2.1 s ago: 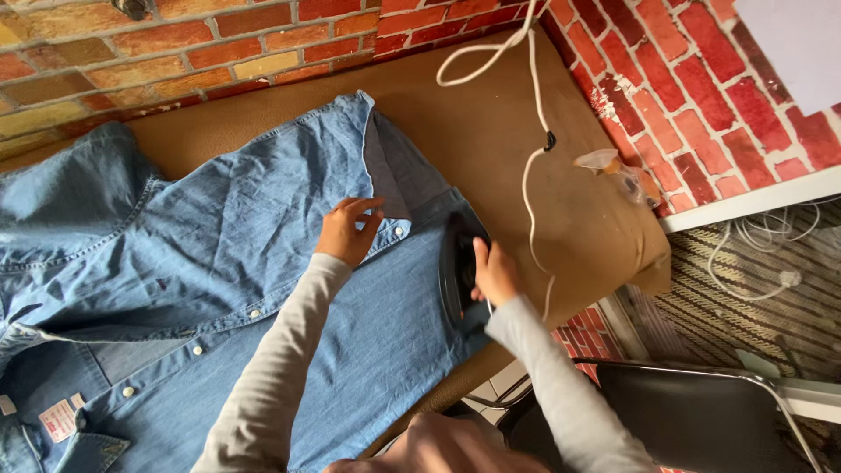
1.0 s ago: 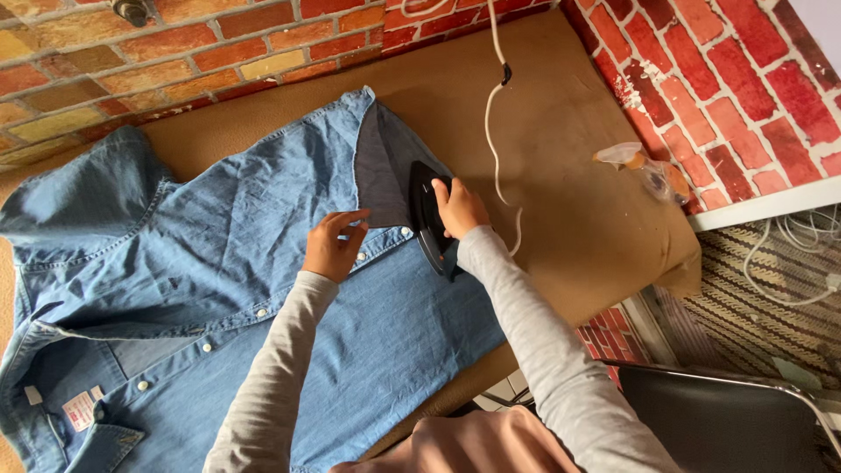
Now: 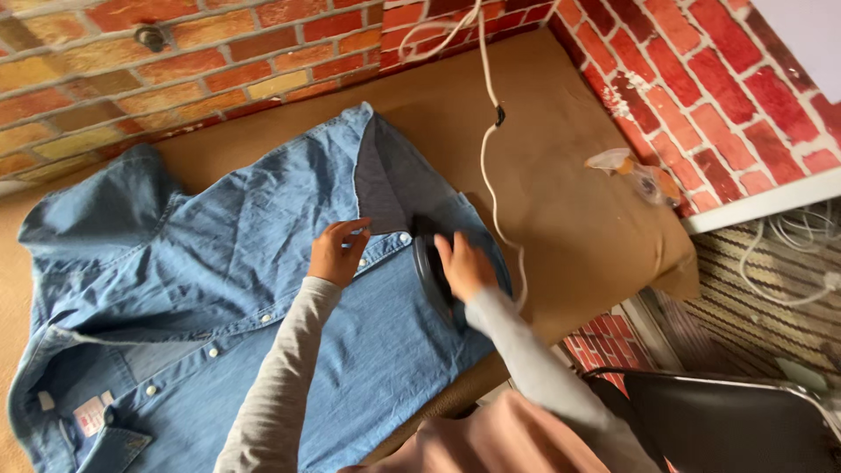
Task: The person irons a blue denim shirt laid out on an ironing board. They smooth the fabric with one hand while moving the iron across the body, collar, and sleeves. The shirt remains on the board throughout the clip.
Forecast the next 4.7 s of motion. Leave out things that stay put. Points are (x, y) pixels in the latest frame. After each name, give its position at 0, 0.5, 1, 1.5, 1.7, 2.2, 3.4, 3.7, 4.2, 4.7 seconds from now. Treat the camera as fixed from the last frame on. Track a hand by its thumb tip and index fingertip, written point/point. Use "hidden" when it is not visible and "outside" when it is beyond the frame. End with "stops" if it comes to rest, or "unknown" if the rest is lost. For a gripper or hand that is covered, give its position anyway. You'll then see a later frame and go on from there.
black clothes iron: (438, 273) (487, 257) (469, 307) (478, 276) (490, 313) (445, 225) (475, 334) (490, 340) (523, 309) (515, 345)
left hand: (366, 234)/(366, 220) (381, 221)/(380, 215) (459, 196)/(470, 189) (446, 168)/(452, 163) (405, 80)/(412, 66) (441, 365)/(425, 306) (542, 336)/(528, 319) (540, 359)/(527, 335) (344, 468)/outside outside
right hand: (438, 237)/(453, 242) (493, 227)/(510, 235) (469, 293)/(488, 297) (480, 254)/(497, 266) (490, 301)/(507, 309) (443, 193)/(458, 201) (466, 349)/(467, 318) (485, 352)/(477, 322) (535, 322)/(528, 291) (523, 358)/(515, 331)

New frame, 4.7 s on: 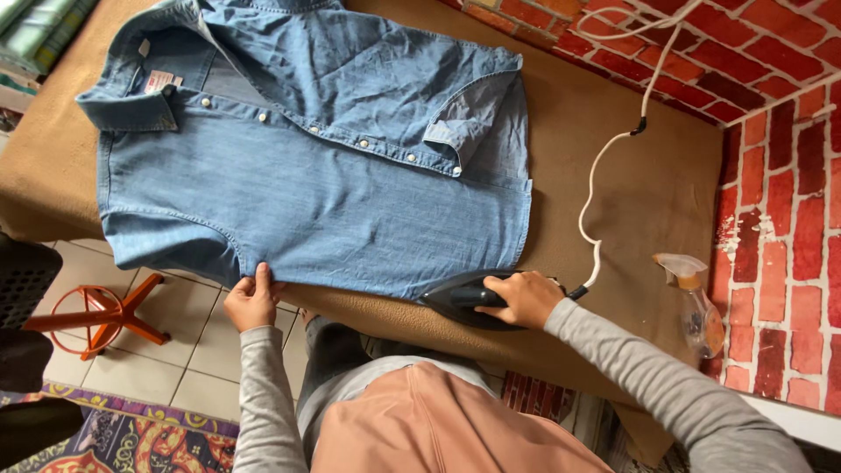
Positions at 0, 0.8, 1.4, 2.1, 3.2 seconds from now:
black clothes iron: (482, 298) (447, 287) (441, 265) (377, 266) (282, 232)
blue denim shirt: (313, 147) (310, 144) (318, 152) (322, 148) (334, 152)
left hand: (263, 263)/(270, 284) (265, 267)/(271, 281) (277, 275)/(282, 287) (116, 198)/(82, 211) (95, 144)/(78, 163)
right hand: (480, 311)/(491, 290) (439, 299)/(453, 275) (432, 270)/(453, 253) (361, 278)/(381, 253) (255, 239)/(289, 223)

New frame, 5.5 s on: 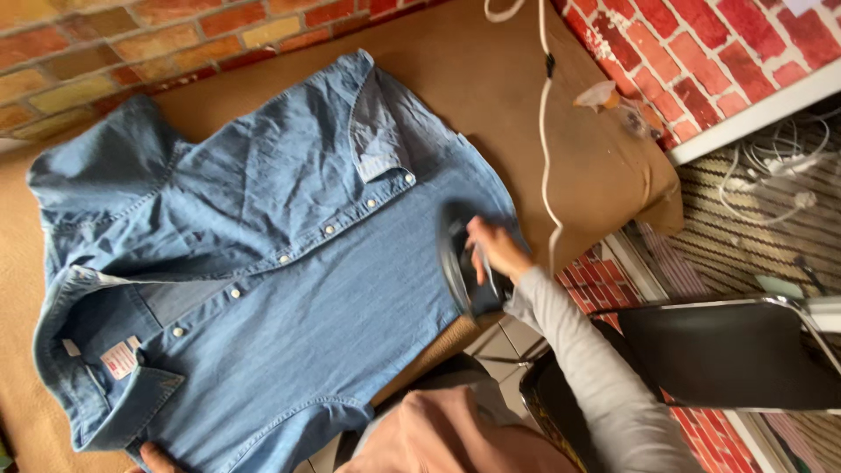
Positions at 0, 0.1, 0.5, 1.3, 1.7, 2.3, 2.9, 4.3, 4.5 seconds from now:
black clothes iron: (468, 260) (448, 279) (390, 287) (461, 282) (371, 316) (360, 329) (468, 239) (511, 239) (481, 265)
right hand: (478, 219)/(473, 243) (438, 243)/(441, 263) (378, 307)/(405, 288) (454, 308)/(465, 283) (360, 333)/(355, 300) (344, 344)/(360, 317) (453, 216)/(476, 196) (515, 270)/(515, 238) (481, 300)/(482, 267)

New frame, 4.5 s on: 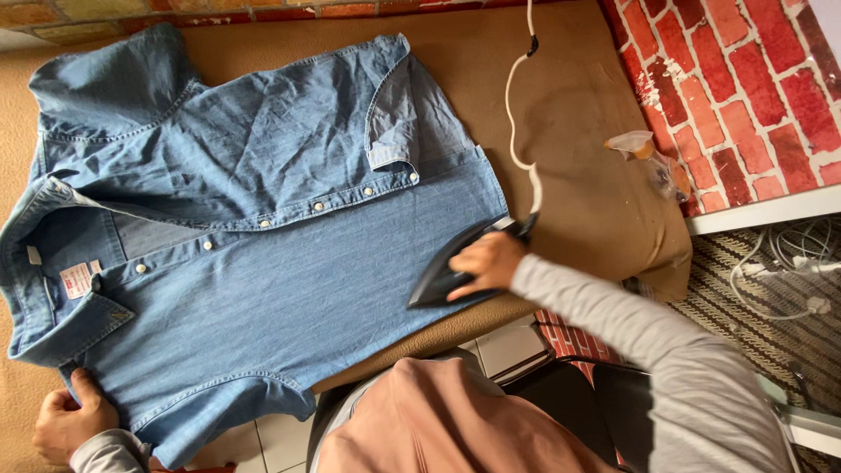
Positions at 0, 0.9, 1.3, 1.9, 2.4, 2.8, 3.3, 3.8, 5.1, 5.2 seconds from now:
black clothes iron: (464, 265) (455, 263) (412, 234) (416, 230) (473, 209) (450, 237) (462, 232) (490, 241) (385, 296) (372, 302)
left hand: (84, 382)/(87, 398) (76, 373)/(74, 394) (79, 372)/(81, 392) (73, 379)/(76, 395) (68, 365)/(75, 385) (65, 356)/(73, 379) (72, 357)/(79, 380) (64, 361)/(71, 384) (56, 363)/(56, 389) (53, 364)/(55, 391)
right hand: (453, 300)/(464, 268) (440, 282)/(457, 252) (382, 247)/(405, 221) (387, 219)/(421, 208) (457, 179)/(489, 178) (444, 208)/(475, 205) (440, 220)/(462, 208) (479, 270)/(485, 240) (369, 331)/(378, 297) (358, 336)/(368, 301)

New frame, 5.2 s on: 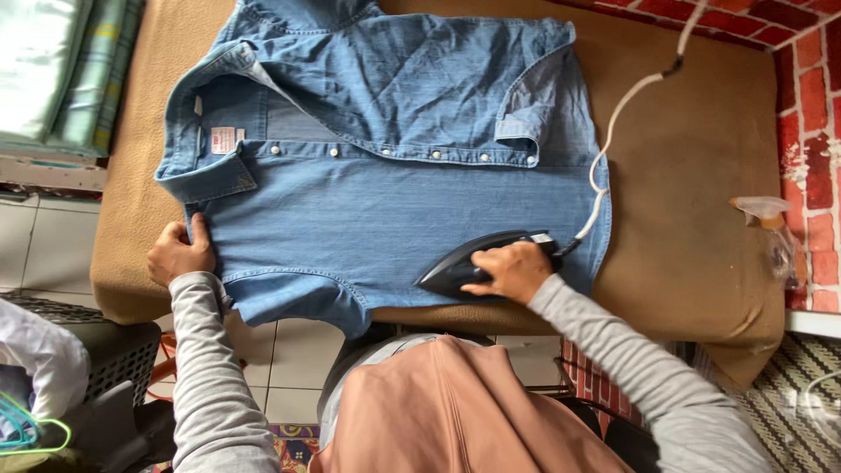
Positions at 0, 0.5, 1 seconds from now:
black clothes iron: (484, 265) (530, 235) (480, 186)
right hand: (460, 291)/(479, 263) (513, 224)/(545, 219) (463, 188)/(486, 176)

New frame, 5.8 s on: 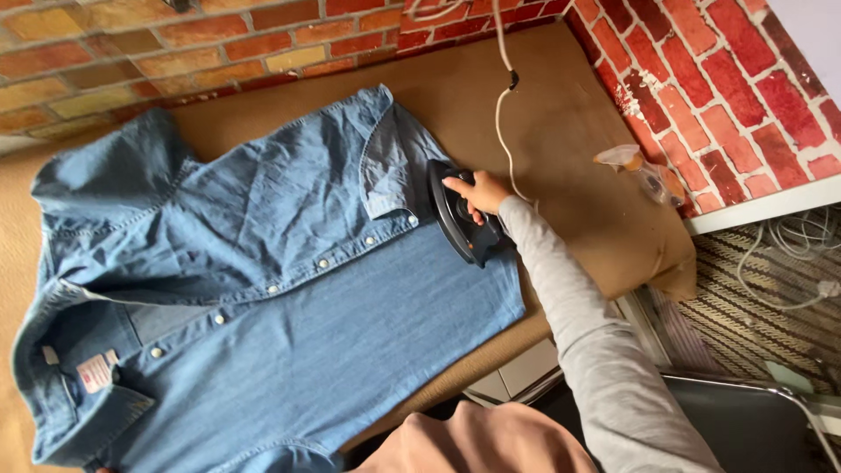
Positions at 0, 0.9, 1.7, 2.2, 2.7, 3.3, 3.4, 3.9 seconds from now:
black clothes iron: (459, 213) (450, 303) (496, 253) (576, 174) stops
blue denim shirt: (269, 293) (261, 299) (260, 295) (266, 306) (255, 322) (254, 334) stops
left hand: (107, 434)/(108, 451) outside outside outside outside (115, 371)/(94, 329) (97, 349)/(77, 337) (113, 435)/(96, 415)
right hand: (449, 185)/(467, 197) (430, 348)/(436, 320) (479, 288)/(485, 266) (498, 295)/(521, 289) (510, 316)/(524, 313) (381, 233)/(368, 223) (403, 210)/(396, 200) (439, 195)/(449, 189)

